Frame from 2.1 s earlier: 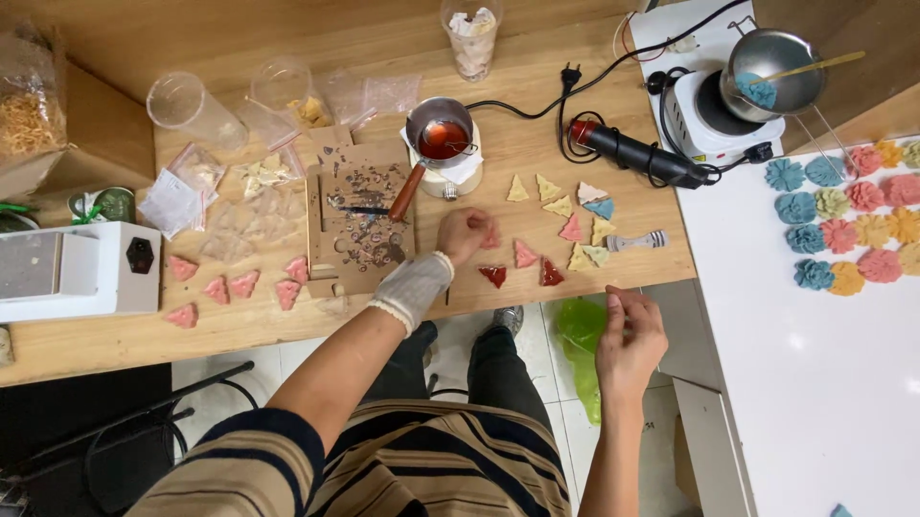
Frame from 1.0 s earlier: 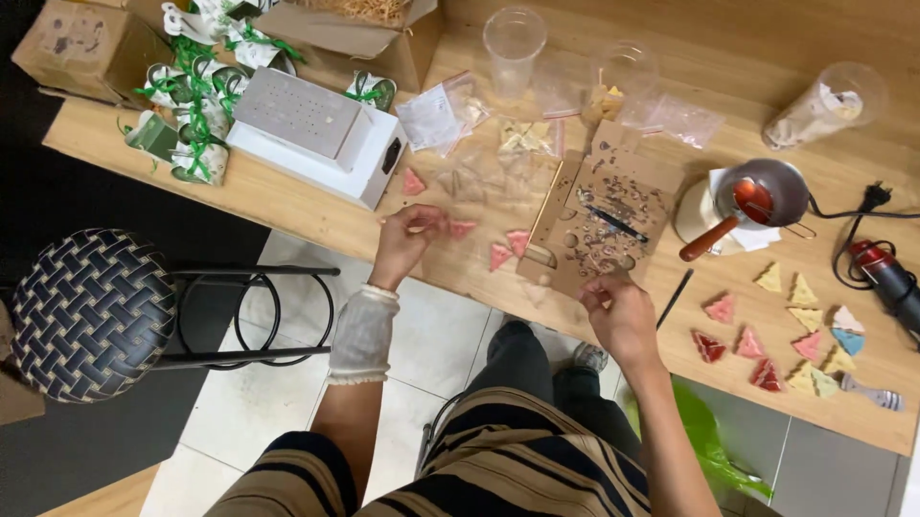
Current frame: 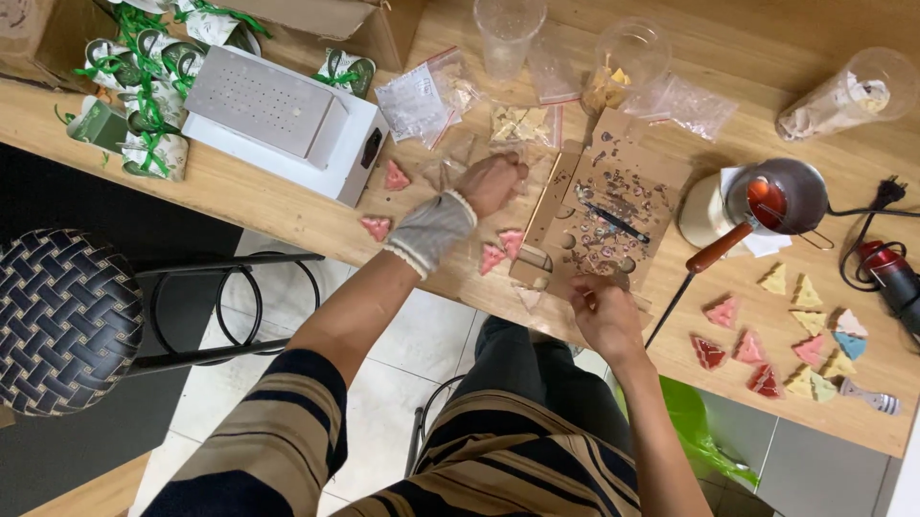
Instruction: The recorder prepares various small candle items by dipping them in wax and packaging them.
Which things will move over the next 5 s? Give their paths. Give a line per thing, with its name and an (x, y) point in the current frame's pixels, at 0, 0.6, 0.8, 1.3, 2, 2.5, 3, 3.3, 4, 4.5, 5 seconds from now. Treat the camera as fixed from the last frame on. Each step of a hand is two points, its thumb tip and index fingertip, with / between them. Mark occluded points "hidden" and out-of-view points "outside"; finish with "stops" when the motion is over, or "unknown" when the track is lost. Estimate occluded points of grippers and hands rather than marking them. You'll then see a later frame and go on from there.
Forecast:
small clear plastic mold: hidden hidden hidden hidden hidden hidden (501, 187) (572, 175) (750, 171) (755, 160) (727, 148)
left hand: (510, 189)/(517, 177) (515, 186)/(516, 177) (510, 186)/(507, 176) (512, 185)/(502, 168) (525, 186)/(510, 172) (507, 182)/(492, 169) (508, 191)/(489, 181) (566, 166)/(563, 164) (749, 188)/(736, 167) (754, 181)/(746, 157) (733, 162)/(721, 140)
right hand: (576, 296)/(573, 282) (575, 294)/(574, 285) (579, 297)/(577, 287) (580, 300)/(576, 290) (583, 307)/(576, 298) (587, 308)/(586, 299) (589, 311)/(588, 302) (615, 290)/(608, 277) (759, 192)/(765, 172) (770, 178)/(767, 161) (774, 169)/(791, 157)

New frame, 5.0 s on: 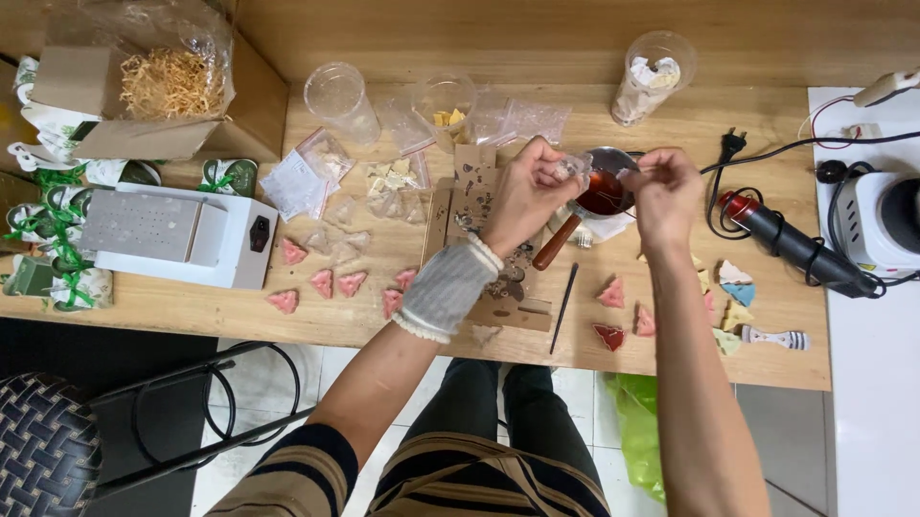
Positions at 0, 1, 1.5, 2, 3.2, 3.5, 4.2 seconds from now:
small clear plastic mold: (571, 169) (409, 212) hidden hidden hidden hidden hidden
left hand: (579, 181)/(564, 164) (426, 218)/(422, 206) (445, 245)/(434, 252) (444, 305)/(529, 297) (404, 350)/(406, 335) (425, 357)/(426, 346) (424, 355)/(427, 343)
right hand: (629, 176)/(640, 162) (660, 168)/(659, 205) (594, 296)/(599, 285) (461, 380)/(468, 304) (642, 426)/(646, 406) (688, 420)/(691, 402) (682, 309)/(703, 276)

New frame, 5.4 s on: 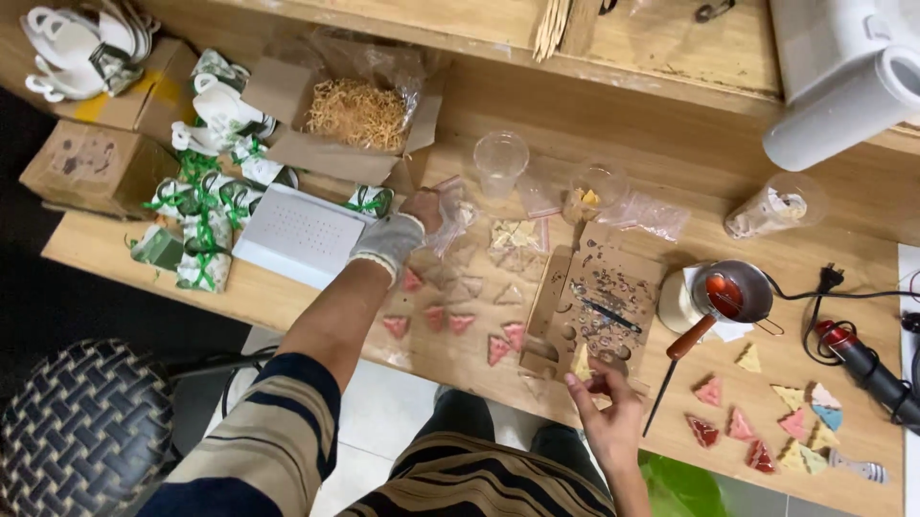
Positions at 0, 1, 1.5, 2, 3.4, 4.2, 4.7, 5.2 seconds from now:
yellow tree-shaped candle: (581, 362) (730, 262) (797, 243) (741, 164) hidden (454, 303) (441, 296) (427, 288)
small printed translucent bag: (440, 223) (514, 279) (543, 234) (501, 251) (557, 298) (418, 259) (387, 270) (371, 227)
white handheld heat gun: (841, 86) (841, 86) (708, 69) (678, 106) (730, 45) stops
left hand: (435, 213)/(435, 202) (618, 242)/(616, 163) (674, 104)/(656, 78) (639, 151)/(632, 118) (587, 195)/(577, 222) (397, 254)/(411, 258) (388, 276)/(407, 270) (381, 210)/(395, 210)
right hand: (572, 382)/(591, 364) (682, 256)/(708, 241) (739, 221)/(762, 196) (685, 182)/(697, 114) (590, 287)/(579, 273) (452, 287)/(454, 287) (421, 293)/(441, 293) (435, 274)/(435, 270)

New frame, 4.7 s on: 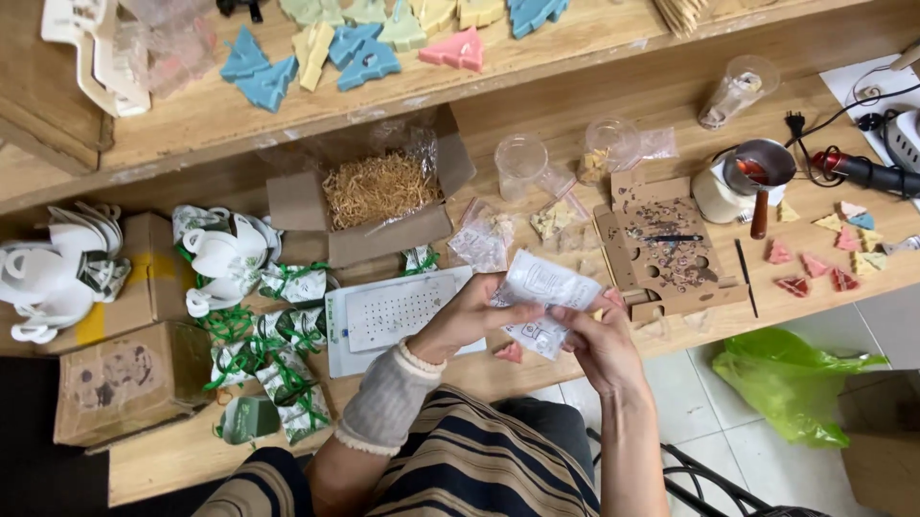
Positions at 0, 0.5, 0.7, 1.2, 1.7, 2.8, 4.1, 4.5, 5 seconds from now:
yellow tree-shaped candle: (619, 297) (612, 296) hidden hidden hidden (566, 329) (511, 277) (506, 271) (479, 264)
small printed translucent bag: (543, 303) (511, 273) (509, 273) (512, 276) (511, 279) (511, 277) (505, 264) (510, 257) (490, 256)
left hand: (535, 310)/(542, 297) (496, 255)/(501, 249) (496, 254)/(502, 250) (496, 266)/(502, 225) (491, 258)/(510, 260) (497, 277)/(496, 247) (477, 250)/(499, 257) (460, 239)/(507, 237) (496, 275)/(491, 256)
right hand: (560, 311)/(577, 302) (577, 284)/(569, 282) (551, 287)/(548, 278) (576, 289)/(558, 293) (609, 273)/(584, 272) (575, 278)/(539, 304) (557, 269)/(538, 273) (570, 271)/(569, 272) (555, 265)/(574, 243)

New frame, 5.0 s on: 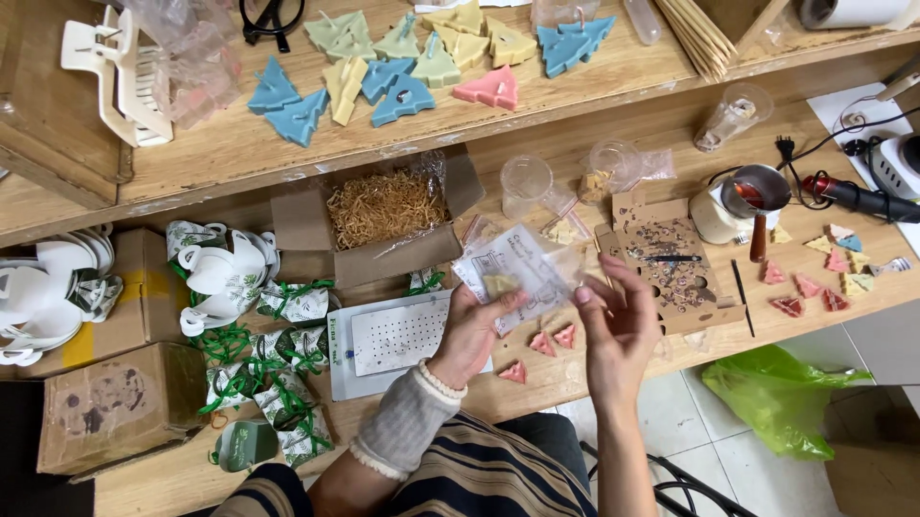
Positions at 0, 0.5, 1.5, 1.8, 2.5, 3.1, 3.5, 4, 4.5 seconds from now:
yellow tree-shaped candle: (500, 286) (515, 310) (548, 365) (567, 402) (448, 449) (396, 356) (389, 351) (381, 345) (373, 339)
small printed translucent bag: (512, 277) (558, 297) (544, 347) (557, 378) (448, 423) (403, 349) (361, 348) (379, 325) (365, 337)
left hand: (518, 297)/(511, 277) (505, 283)/(509, 244) (496, 324)/(487, 311) (543, 415)/(535, 354) (450, 439)/(423, 392) (395, 376)/(381, 338) (349, 339)/(347, 293) (388, 349)/(380, 290) (349, 318)/(370, 294)
right hand: (585, 291)/(603, 270) (602, 298)/(588, 290) (579, 327)/(574, 303) (594, 346)/(578, 324) (474, 431)/(454, 410) (413, 335)/(415, 324) (367, 377)/(366, 371) (383, 337)/(390, 319) (382, 356)/(373, 335)

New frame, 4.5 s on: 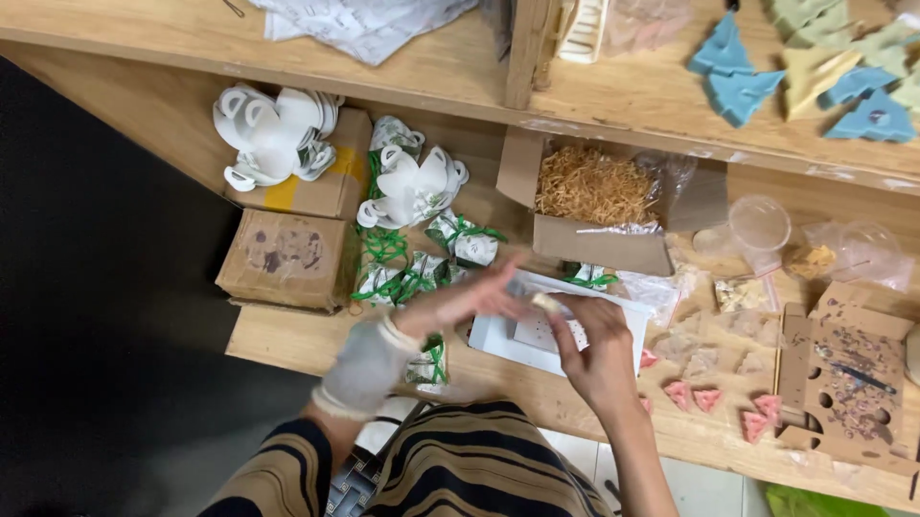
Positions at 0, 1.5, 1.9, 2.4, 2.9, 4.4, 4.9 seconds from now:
yellow tree-shaped candle: (545, 303) (556, 291) (566, 300) hidden hidden hidden hidden
small printed translucent bag: (538, 297) (565, 311) (577, 320) (603, 311) (630, 311) (619, 331) (633, 317)
white petal-shaped folding gift box: (413, 187) (555, 296) (569, 301) (602, 317) (610, 321) (618, 340) (618, 340)
left hand: (507, 269)/(522, 252) (577, 382)/(554, 328) (537, 343)/(504, 323) (553, 312)/(547, 286) (583, 293)/(592, 259) (590, 283)/(622, 303) (620, 316)/(619, 301)
right hand: (547, 323)/(547, 299) (570, 289)/(568, 287) (573, 298)/(606, 266) (627, 327)/(676, 294) (652, 329)/(646, 316) (662, 364)/(636, 347) (643, 328)/(636, 314)

